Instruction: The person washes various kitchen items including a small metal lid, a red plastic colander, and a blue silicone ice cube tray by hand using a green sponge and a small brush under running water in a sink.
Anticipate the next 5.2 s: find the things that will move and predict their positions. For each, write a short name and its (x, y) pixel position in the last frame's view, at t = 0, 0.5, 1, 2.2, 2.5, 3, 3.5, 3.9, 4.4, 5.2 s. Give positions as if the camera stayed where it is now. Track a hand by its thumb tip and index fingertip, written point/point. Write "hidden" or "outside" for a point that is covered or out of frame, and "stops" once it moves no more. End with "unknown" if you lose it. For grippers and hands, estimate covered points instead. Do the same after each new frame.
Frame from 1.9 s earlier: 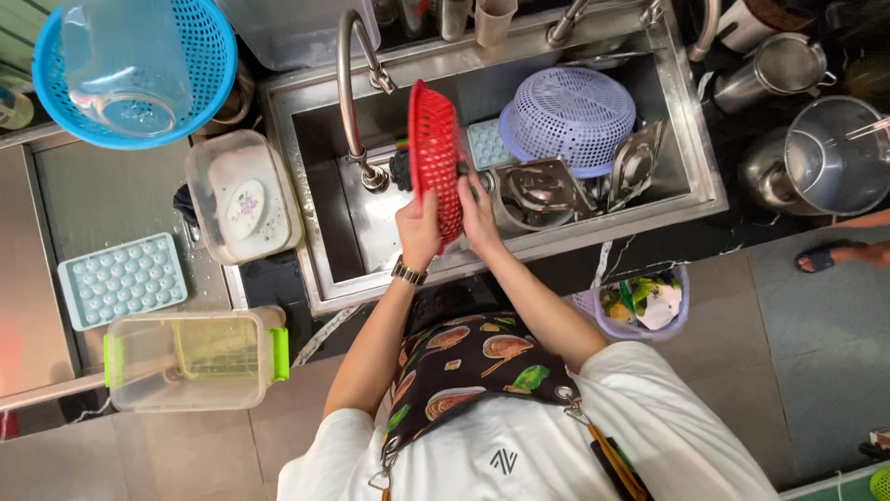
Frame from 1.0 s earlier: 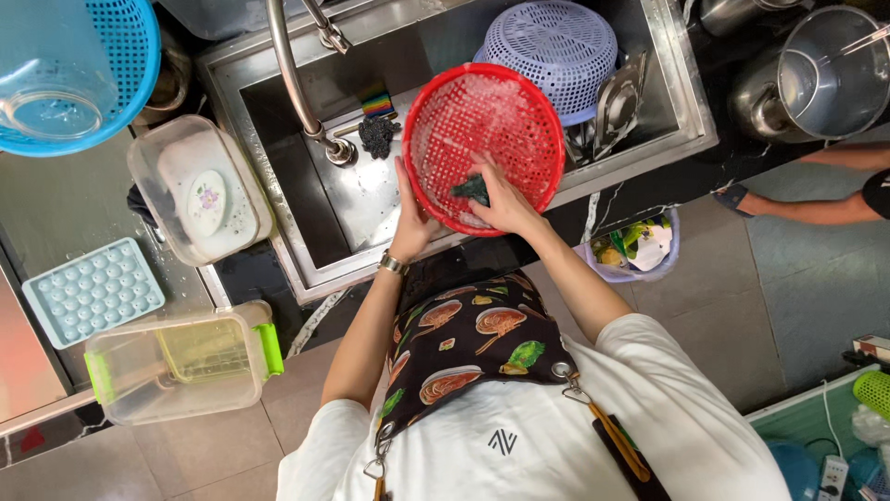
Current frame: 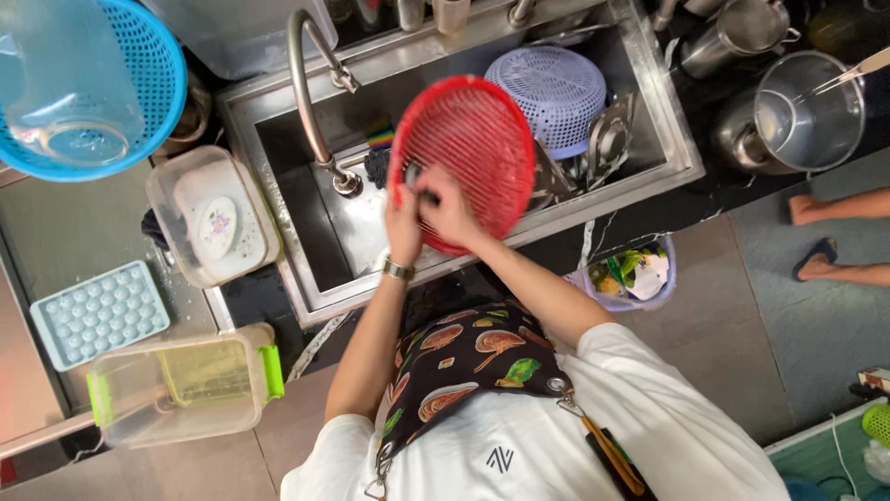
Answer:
red plastic colander: (463, 160) (462, 159) (443, 155) (425, 157) (453, 195) (554, 114) (558, 106) stops
dark green mesh sponge: (419, 188) (420, 202) (412, 210) (460, 173) (490, 134) (482, 241) (473, 239) (465, 238) (429, 246) (422, 244)
left hand: (405, 186)/(406, 176) (399, 179)/(391, 167) (383, 181)/(378, 169) (418, 201)/(412, 163) (436, 239)/(446, 192) (550, 159)/(586, 143) (524, 164)/(519, 135) (327, 256)/(317, 243) (49, 354)/(57, 353) (74, 355)/(57, 375)
right hand: (419, 198)/(418, 193) (412, 207)/(415, 200) (409, 217)/(404, 205) (455, 189)/(448, 178) (502, 129)/(505, 153) (510, 181)/(498, 189) (483, 203)/(481, 204) (455, 242)/(463, 234) (422, 248)/(438, 246) (418, 246)/(430, 244)

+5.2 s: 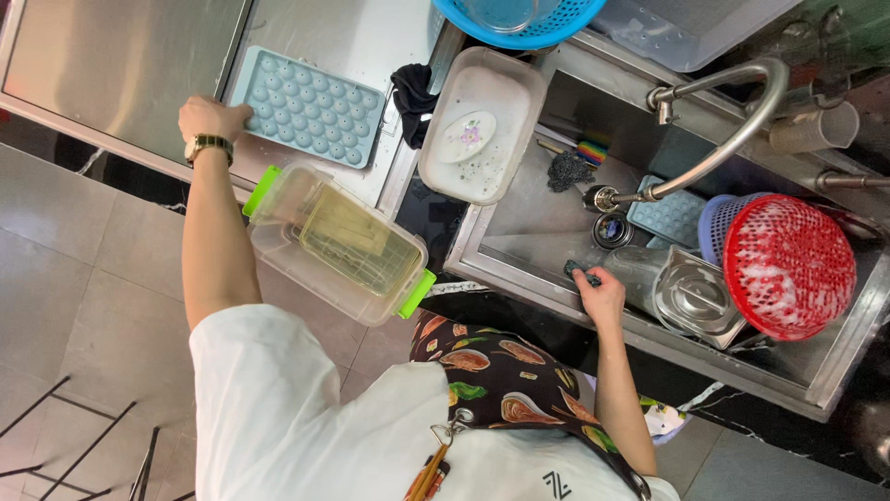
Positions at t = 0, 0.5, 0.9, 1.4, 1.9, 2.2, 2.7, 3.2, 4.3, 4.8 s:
dark green mesh sponge: (578, 273) (570, 274) (601, 244) (602, 180) (638, 290) (633, 292) (641, 289) (645, 293) (643, 292) (614, 257)
light blue ice cube tray: (309, 107) (276, 110) (548, 250) (569, 207) (620, 200) (595, 220) (602, 214) (609, 198) (591, 211) (569, 234)
left hand: (250, 117)/(226, 123) (215, 163)/(195, 181) (512, 287)/(501, 274) (543, 216)/(537, 198) (586, 200)/(581, 197) (565, 207)/(562, 205) (578, 218)/(576, 204) (575, 206)/(575, 190) (577, 210)/(579, 202) (562, 229)/(572, 211)
right hand: (576, 272)/(584, 278) (570, 275)/(576, 278) (617, 245)/(622, 244) (623, 206)/(618, 171) (655, 292)/(659, 280) (654, 292)/(656, 285) (669, 298)/(672, 293) (677, 302)/(679, 297) (668, 296)/(672, 290) (619, 250)/(619, 244)

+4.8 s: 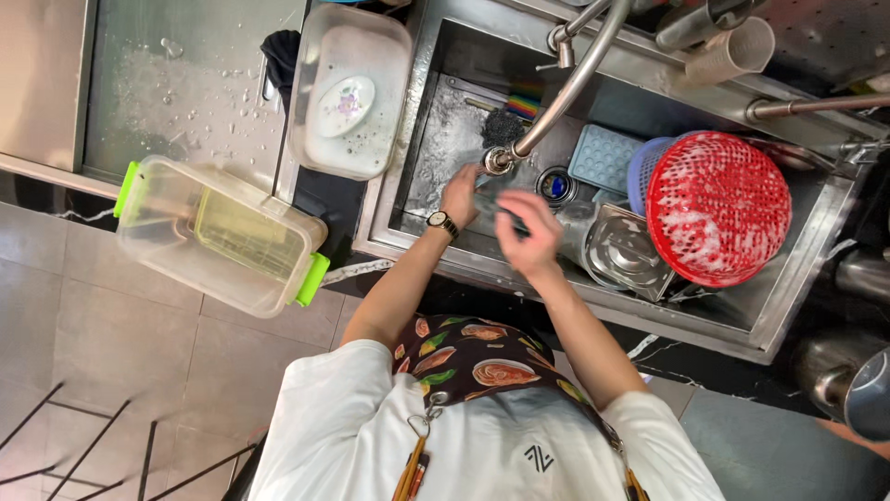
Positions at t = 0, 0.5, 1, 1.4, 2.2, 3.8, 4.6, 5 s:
dark green mesh sponge: (509, 217) (343, 92) stops
light blue ice cube tray: (489, 195) (498, 157) (496, 182) (505, 174) (492, 152) (487, 150) (505, 165) (527, 183)
left hand: (476, 191)/(484, 171) (485, 167)/(477, 149) (468, 172)/(465, 166) (475, 168)/(476, 172) (473, 163)/(469, 149) (470, 161)/(459, 154) (466, 176)/(466, 168) (484, 176)/(491, 176)
right hand: (496, 210)/(494, 204) (403, 132)/(402, 104) (491, 138)/(491, 133) (481, 185)/(479, 180) (500, 216)/(501, 213) (531, 244)/(531, 241) unknown

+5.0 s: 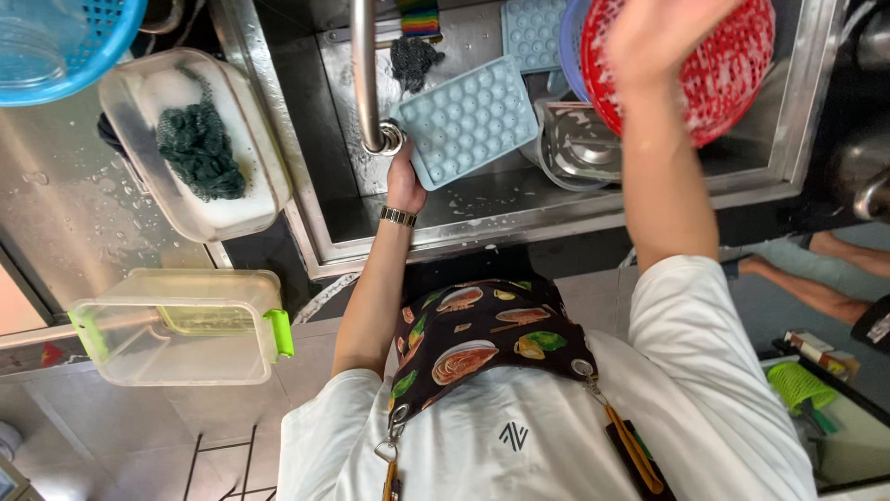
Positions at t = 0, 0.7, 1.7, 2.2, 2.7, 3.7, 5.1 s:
light blue ice cube tray: (464, 121) (471, 134) (452, 140) (445, 137) (452, 136) (439, 112) (460, 155)
thin metal spoon: hidden hidden (486, 107) (445, 137) (470, 155) (517, 189) (451, 154)
left hand: (415, 137)/(424, 131) (426, 135)/(433, 147) (413, 131)/(417, 135) (392, 135)/(401, 134) (405, 124)/(417, 130) (385, 141)/(390, 134) (415, 173)/(420, 171)
right hand: (548, 17)/(532, 27) (458, 148)/(446, 130) (444, 141)/(441, 145) (428, 137)/(427, 139) (435, 137)/(442, 144) (479, 178)/(479, 170) (427, 167)/(426, 171)

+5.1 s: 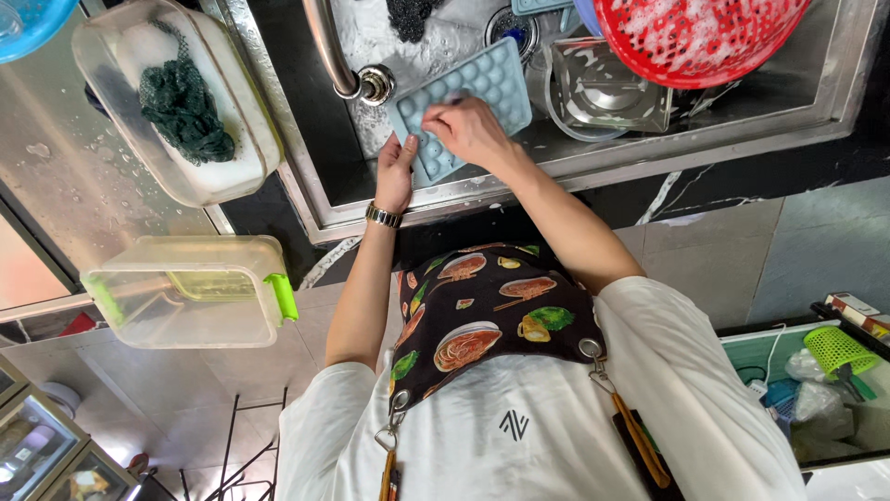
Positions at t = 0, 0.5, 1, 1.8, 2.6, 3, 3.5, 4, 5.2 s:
light blue ice cube tray: (460, 110) (428, 41) (438, 77) (462, 95) (468, 117) (434, 74) (435, 72) (444, 45) (399, 100)
thin metal spoon: (448, 109) (542, 154) (546, 161) (503, 100) (475, 110) (512, 116) (533, 162) (540, 163) (363, 34)
left hand: (413, 133)/(418, 130) (395, 93)/(389, 77) (398, 124)/(396, 115) (424, 140)/(421, 134) (418, 131)/(422, 125) (383, 107)/(385, 103) (382, 92)/(380, 83) (404, 84)/(395, 72) (394, 86)/(384, 89)
right hand: (422, 124)/(421, 128) (511, 142)/(506, 139) (516, 144)/(512, 139) (463, 104)/(462, 107) (447, 122)/(447, 123) (479, 118)/(475, 117) (510, 140)/(501, 133) (522, 135)/(508, 129) (381, 76)/(375, 67)

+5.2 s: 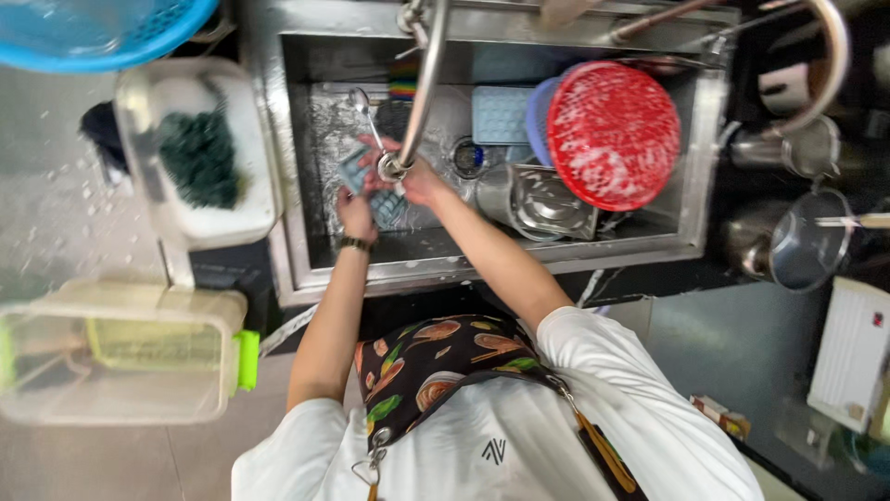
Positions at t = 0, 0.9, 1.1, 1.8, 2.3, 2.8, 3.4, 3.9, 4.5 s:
light blue ice cube tray: (373, 185) (380, 167) (378, 157) (376, 123) (408, 160) (387, 164) (365, 182) (379, 184) (418, 219)
small yellow toothbrush: (362, 103) (362, 103) (362, 103) (362, 103) (362, 103) (362, 103) (404, 122) (421, 153) (409, 232)
dark steel wool scourer: (394, 120) (394, 120) (394, 120) (394, 120) (394, 120) (394, 120) (387, 140) (450, 153) (464, 171)
metal faucet handle: (414, 33) (414, 33) (414, 33) (414, 33) (415, 62) (421, 53) (444, 79) hidden hidden
left hand: (371, 173)/(360, 174) (383, 181)/(367, 172) (374, 178)/(362, 167) (392, 171)/(374, 146) (392, 191)/(392, 168) (374, 196)/(373, 179) (345, 173)/(346, 183) (339, 189)/(349, 193) (359, 214)/(380, 216)
right hand: (380, 159)/(375, 152) outside (469, 58)/(468, 55) (404, 90)/(426, 116) (395, 70)/(396, 55) (418, 54)/(418, 43) (363, 137)/(372, 125) (440, 174)/(442, 168) (427, 249)/(425, 243)

